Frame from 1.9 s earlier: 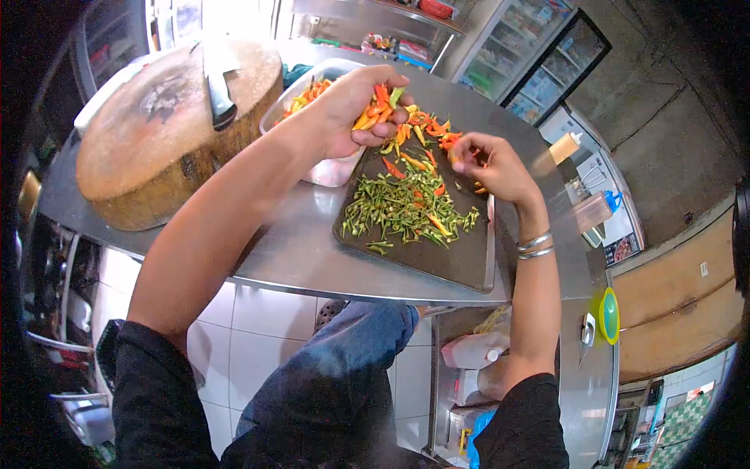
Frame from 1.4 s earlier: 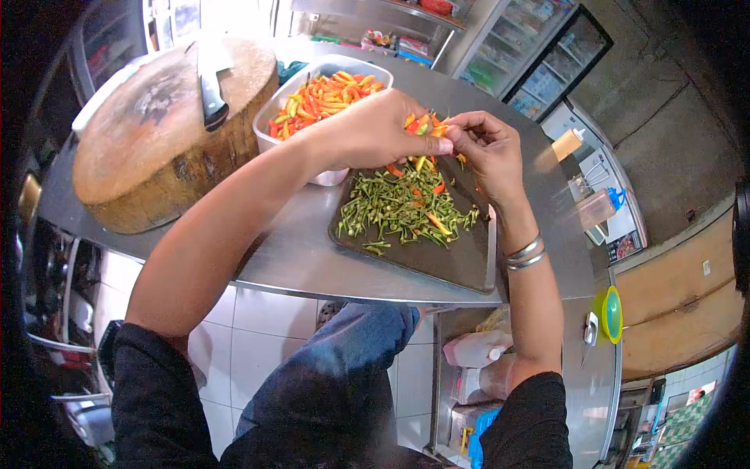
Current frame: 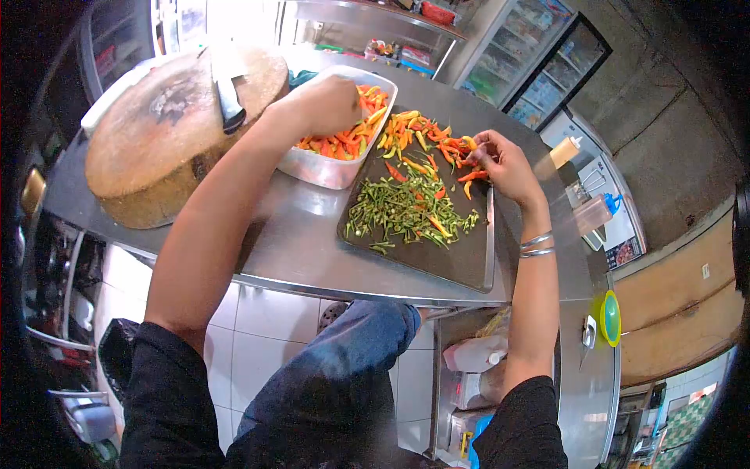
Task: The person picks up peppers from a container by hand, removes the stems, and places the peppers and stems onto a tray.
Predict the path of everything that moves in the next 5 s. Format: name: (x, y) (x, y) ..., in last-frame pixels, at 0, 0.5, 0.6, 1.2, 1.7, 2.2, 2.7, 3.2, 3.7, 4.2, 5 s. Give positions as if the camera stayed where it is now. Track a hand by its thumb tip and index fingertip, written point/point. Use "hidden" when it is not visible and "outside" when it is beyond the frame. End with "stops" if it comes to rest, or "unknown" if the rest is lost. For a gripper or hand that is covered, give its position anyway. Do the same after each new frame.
handful of chili peppers: hidden hidden hidden hidden hidden hidden hidden (399, 130) (379, 120) (399, 129) (398, 119)
yellow-orange chili pepper: (471, 144) (436, 149) (437, 147) (416, 125) (399, 108) hidden hidden hidden hidden hidden hidden
red chili pepper: (473, 176) (473, 176) (473, 176) (473, 176) (464, 175) (436, 126) (445, 127) (409, 130) hidden hidden hidden
left hand: (364, 116)/(340, 112) (440, 122)/(434, 97) (452, 151)/(447, 124) (442, 153)/(429, 146) (406, 90)/(417, 105) (434, 93)/(419, 114) (442, 135)/(426, 138) (432, 112)/(427, 129) (419, 85)/(408, 104) (439, 117)/(421, 126) (437, 112)/(424, 121)
right hand: (475, 149)/(473, 147) (454, 146)/(450, 136) (449, 146)/(448, 137) (457, 155)/(453, 153) (479, 172)/(476, 167) (442, 138)/(438, 129) (449, 126)/(450, 113) (452, 133)/(448, 137) (435, 135)/(431, 133) (446, 131)/(438, 128) (452, 129)/(449, 126)

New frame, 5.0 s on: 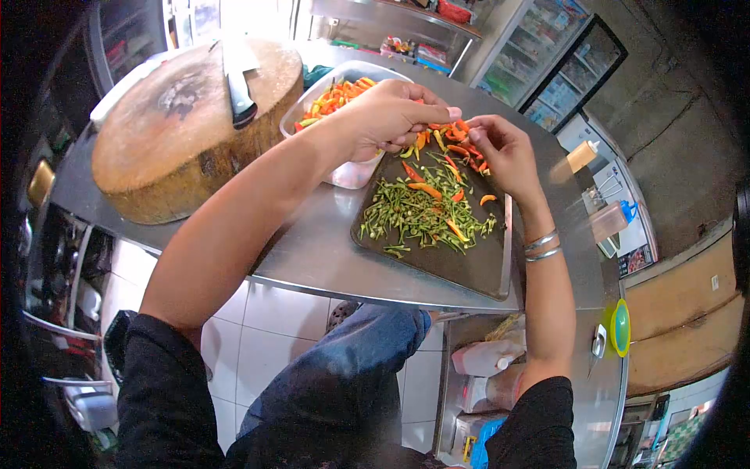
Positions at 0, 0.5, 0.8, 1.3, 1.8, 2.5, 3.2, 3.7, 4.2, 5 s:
handful of chili peppers: (417, 117) (425, 111) (421, 110) (391, 106) (418, 128) (416, 126) (414, 123) (430, 121) (436, 130) (408, 123)
left hand: (458, 112)/(444, 121) (464, 128)/(453, 119) (459, 114)/(449, 119) (409, 79)/(418, 89) (460, 98)/(431, 116) (473, 145)/(439, 158) (452, 95)/(435, 115) (475, 131)/(444, 147) (467, 151)/(449, 158) (448, 86)/(432, 109)
right hand: (472, 130)/(469, 126) (473, 121)/(471, 112) (482, 121)/(478, 116) (465, 142)/(473, 141) (467, 128)/(464, 118) (460, 137)/(460, 132) (457, 147)/(454, 127) (465, 128)/(465, 121) (466, 135)/(459, 138) (455, 156)/(452, 150)

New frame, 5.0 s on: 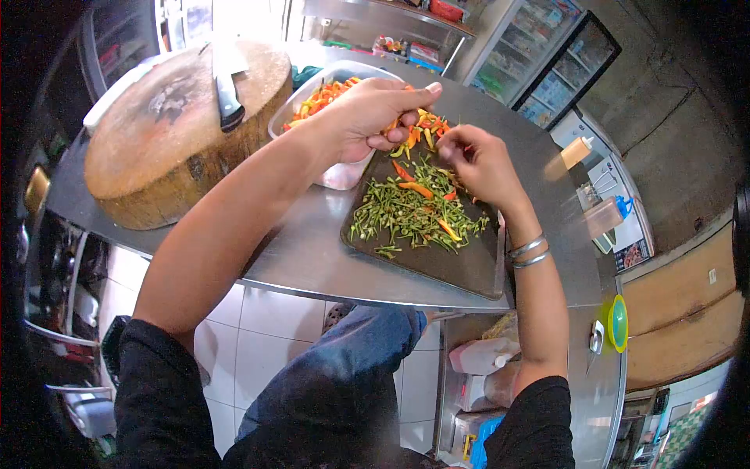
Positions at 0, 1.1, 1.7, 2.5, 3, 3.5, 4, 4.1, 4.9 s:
handful of chili peppers: (396, 122) (403, 120) (413, 104) (423, 127) (414, 116) (393, 109) (421, 118) (431, 134) (434, 144)
yellow chili pepper: hidden hidden hidden hidden (477, 167) (467, 161) (463, 143) (461, 136) (456, 156)
left hand: (436, 83)/(421, 107) (441, 98)/(437, 117) (452, 101)/(427, 126) (458, 149)/(441, 158) (450, 121)/(444, 136) (428, 78)/(420, 98) (462, 128)/(440, 139) (468, 148)/(449, 144) (459, 170)/(433, 164)
right hand: (446, 154)/(442, 149) (480, 147)/(475, 138) (451, 134)/(451, 124) (456, 144)/(453, 144) (474, 121)/(472, 110) (478, 163)/(478, 154) (467, 135)/(467, 127) (466, 131)/(466, 123) (465, 139)/(462, 149)

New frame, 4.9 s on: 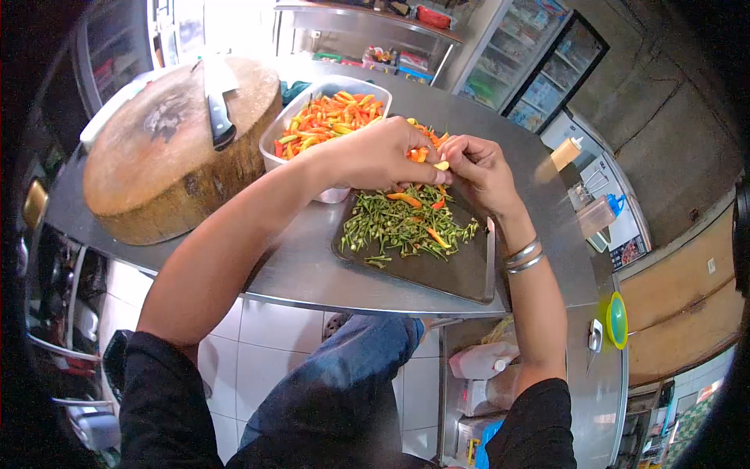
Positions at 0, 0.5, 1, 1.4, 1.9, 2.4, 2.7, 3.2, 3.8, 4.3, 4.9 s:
handful of chili peppers: (418, 155) (379, 122) (400, 131) (415, 145) (384, 125) (374, 120) (376, 120) (408, 131) (390, 126) (395, 135) (414, 137)
small curved orange chili pepper: (476, 195) (476, 195) (476, 195) (476, 195) (476, 195) (476, 195) (446, 191) (437, 163) hidden hidden hidden
yellow chili pepper: (441, 165) (400, 116) hidden hidden hidden hidden hidden hidden hidden hidden hidden
orange-red chili pepper: hidden (451, 154) (438, 146) (441, 148) hidden hidden hidden hidden hidden hidden hidden
left hand: (443, 179)/(419, 174) (410, 95)/(408, 112) (437, 110)/(418, 135) (455, 154)/(428, 168) (414, 101)/(409, 117) (401, 92)/(396, 102) (407, 83)/(402, 104) (455, 142)/(423, 153) (426, 98)/(413, 118) (432, 104)/(417, 122) (457, 148)/(430, 158)
right hand: (449, 148)/(447, 158) (462, 154)/(460, 149) (451, 140)/(449, 130) (447, 142)/(445, 141) (472, 160)/(474, 155) (490, 177)/(488, 170) (449, 191)/(444, 183) (451, 143)/(453, 136) (472, 138)/(469, 135) (448, 147)/(441, 140) (451, 145)/(449, 137)

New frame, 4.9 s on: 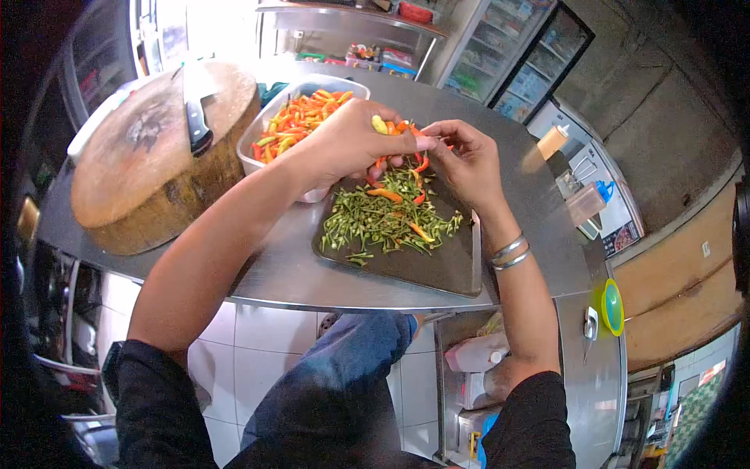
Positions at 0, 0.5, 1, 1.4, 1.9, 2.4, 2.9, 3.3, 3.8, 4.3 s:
orange-red chili pepper: hidden hidden hidden hidden hidden hidden hidden (416, 126) (420, 156) (411, 146)
left hand: (433, 140)/(406, 152) (421, 145)/(407, 151) (322, 76)/(315, 80) (338, 107)/(343, 101) (350, 108)/(347, 93) (417, 128)/(416, 115) (418, 135)/(419, 124) (405, 121)/(406, 110) (426, 156)/(412, 142) (419, 151)/(407, 142)
right hand: (429, 137)/(427, 130) (432, 141)/(425, 143) (425, 150)/(434, 149) (415, 160)/(421, 150) (415, 163)/(411, 154) (415, 159)/(420, 154) (430, 148)/(433, 149) (429, 118)/(427, 118) (430, 144)/(422, 134) (424, 140)/(425, 135)

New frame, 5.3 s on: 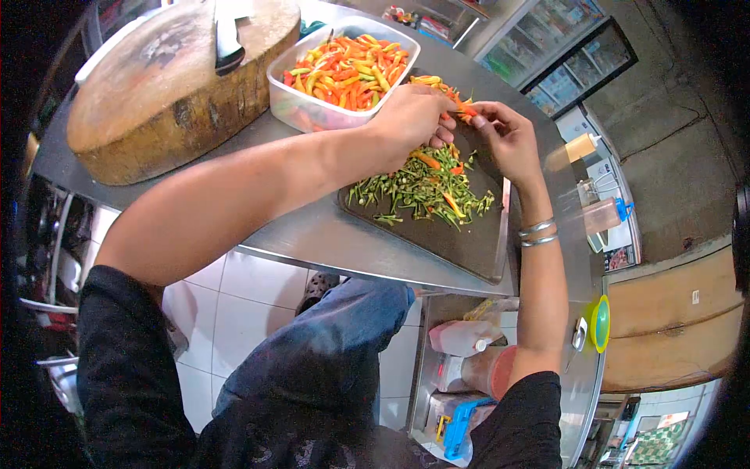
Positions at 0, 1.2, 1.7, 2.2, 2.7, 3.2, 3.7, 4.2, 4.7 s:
red chili pepper: hidden (479, 128) (476, 136) (473, 120) (469, 120) (470, 125) (437, 118) hidden hidden
left hand: (454, 94)/(457, 107) (445, 101)/(451, 108) (452, 102)/(450, 108) (453, 103)/(453, 109) (477, 131)/(470, 131) (478, 133)/(466, 133) (455, 96)/(460, 106) (466, 102)/(461, 113) (469, 110)/(463, 111)
right hand: (474, 115)/(471, 109) (492, 124)/(487, 114) (481, 144)/(481, 136) (478, 128)/(477, 118) (476, 118)/(475, 112) (476, 120)/(475, 121) (493, 112)/(480, 130) (475, 123)/(477, 120) (473, 115)/(470, 109)

